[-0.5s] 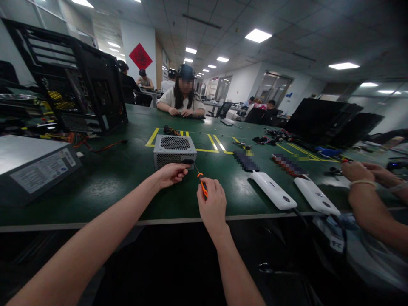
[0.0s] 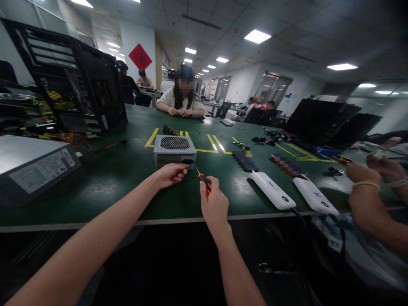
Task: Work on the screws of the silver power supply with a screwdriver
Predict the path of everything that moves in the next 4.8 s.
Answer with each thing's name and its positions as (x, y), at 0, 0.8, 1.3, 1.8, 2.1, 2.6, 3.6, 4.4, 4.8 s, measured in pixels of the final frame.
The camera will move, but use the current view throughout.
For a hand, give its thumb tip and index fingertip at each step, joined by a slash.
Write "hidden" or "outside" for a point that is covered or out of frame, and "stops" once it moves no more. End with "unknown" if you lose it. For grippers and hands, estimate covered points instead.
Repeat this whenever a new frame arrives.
left hand: (186, 168)/(190, 167) (182, 167)/(186, 164) (181, 166)/(185, 163) (182, 165)/(186, 164) (183, 166)/(185, 164) (183, 165)/(186, 164) (183, 164)/(185, 163) (180, 164)/(183, 162) (177, 164)/(181, 161)
right hand: (204, 183)/(205, 180) (195, 185)/(198, 179) (199, 188)/(194, 181) (197, 185)/(195, 180) (196, 187)/(195, 181) (197, 187)/(194, 182) (198, 184)/(196, 177) (200, 184)/(196, 176) (194, 184)/(193, 176)

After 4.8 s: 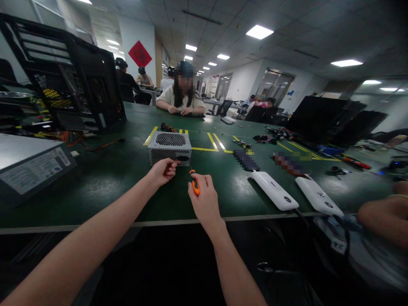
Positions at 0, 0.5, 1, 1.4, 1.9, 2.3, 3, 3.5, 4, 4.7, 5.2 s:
orange and black screwdriver: (194, 178) (207, 178) (212, 179) (212, 174) (205, 147) (194, 144) (193, 152) (213, 166) (218, 180) (209, 183) (197, 186)
silver power supply with honeycomb grille: (170, 148) (170, 148) (172, 147) (172, 145) (160, 143) (160, 144) (166, 148) stops
left hand: (176, 164)/(180, 160) (184, 166)/(186, 161) (183, 161)/(183, 160) (181, 159)/(184, 155) (173, 145)/(173, 138) (173, 146)/(174, 140) (179, 152)/(184, 146) (179, 160)/(183, 157) (184, 169)/(185, 170) (187, 163)/(187, 167) (185, 160)/(188, 159)
right hand: (193, 184)/(191, 176) (208, 184)/(205, 178) (214, 186)/(212, 181) (216, 183)/(212, 176) (207, 152)/(201, 149) (196, 150)/(192, 146) (195, 154)/(195, 151) (217, 174)/(216, 168) (221, 190)/(219, 185) (211, 193)/(209, 188) (196, 199)/(192, 190)

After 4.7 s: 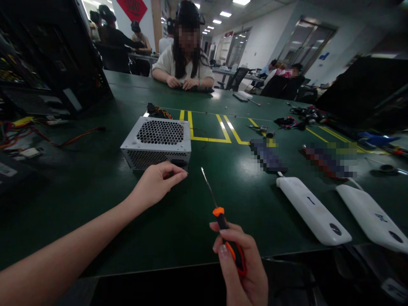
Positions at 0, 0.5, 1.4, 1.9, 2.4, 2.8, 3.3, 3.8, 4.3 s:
orange and black screwdriver: (222, 222) (199, 225) (202, 222) (202, 212) (198, 205) (197, 203) (196, 202) (195, 205) (187, 208)
small metal screw: (187, 173) (184, 169) (188, 173) (187, 170) (184, 167) (185, 167) (184, 164) hidden hidden
left hand: (185, 175)/(186, 176) (182, 171)/(186, 170) (186, 175)/(190, 175) (178, 174)/(184, 169) (177, 174)/(184, 168) (178, 174)/(183, 168) (178, 174)/(184, 170) (173, 167)/(182, 147) (177, 169)/(181, 150)
right hand: (224, 244)/(221, 237) (199, 250)/(191, 237) (200, 247)/(193, 233) (202, 235)/(195, 221) (199, 224)/(192, 211) (198, 221)/(191, 209) (198, 221)/(190, 208) (196, 223)/(188, 211) (185, 228)/(175, 216)

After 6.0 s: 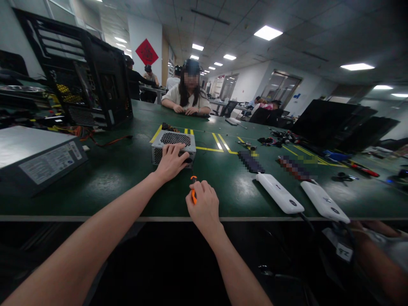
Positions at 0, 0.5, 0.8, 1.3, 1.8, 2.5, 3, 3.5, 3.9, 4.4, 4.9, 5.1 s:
orange and black screwdriver: (194, 183) (194, 182) (194, 182) (196, 182) (196, 182) (197, 180) (200, 178) (198, 176) (201, 179) (199, 179) (196, 181) (195, 180)
right hand: (193, 192)/(190, 190) (193, 191)/(191, 189) (193, 191)/(190, 188) (194, 189)/(195, 185) (195, 187)/(193, 182) (196, 185)/(197, 180) (200, 181)/(200, 176) (198, 184)/(195, 178) (198, 181)/(201, 179) (196, 182)/(198, 180) (193, 186)/(195, 181) (194, 188)/(193, 181)

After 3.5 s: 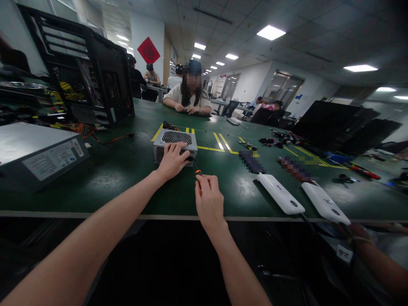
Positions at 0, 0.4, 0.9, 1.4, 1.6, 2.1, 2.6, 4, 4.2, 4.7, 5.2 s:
right hand: (199, 183)/(196, 177) (200, 180)/(202, 178) (197, 181)/(200, 179) (194, 185)/(196, 180) (196, 187)/(195, 180) (199, 181)/(201, 180) (191, 188)/(187, 187) (200, 179)/(201, 179) (197, 185)/(197, 177) (201, 187)/(198, 178) (201, 180)/(200, 177)

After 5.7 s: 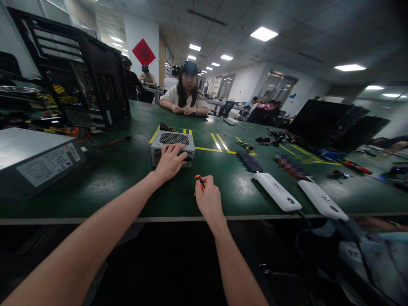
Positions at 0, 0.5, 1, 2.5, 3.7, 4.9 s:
left hand: (184, 161)/(187, 159) (188, 163)/(189, 164) (191, 166)/(193, 163) (188, 159)/(194, 149) stops

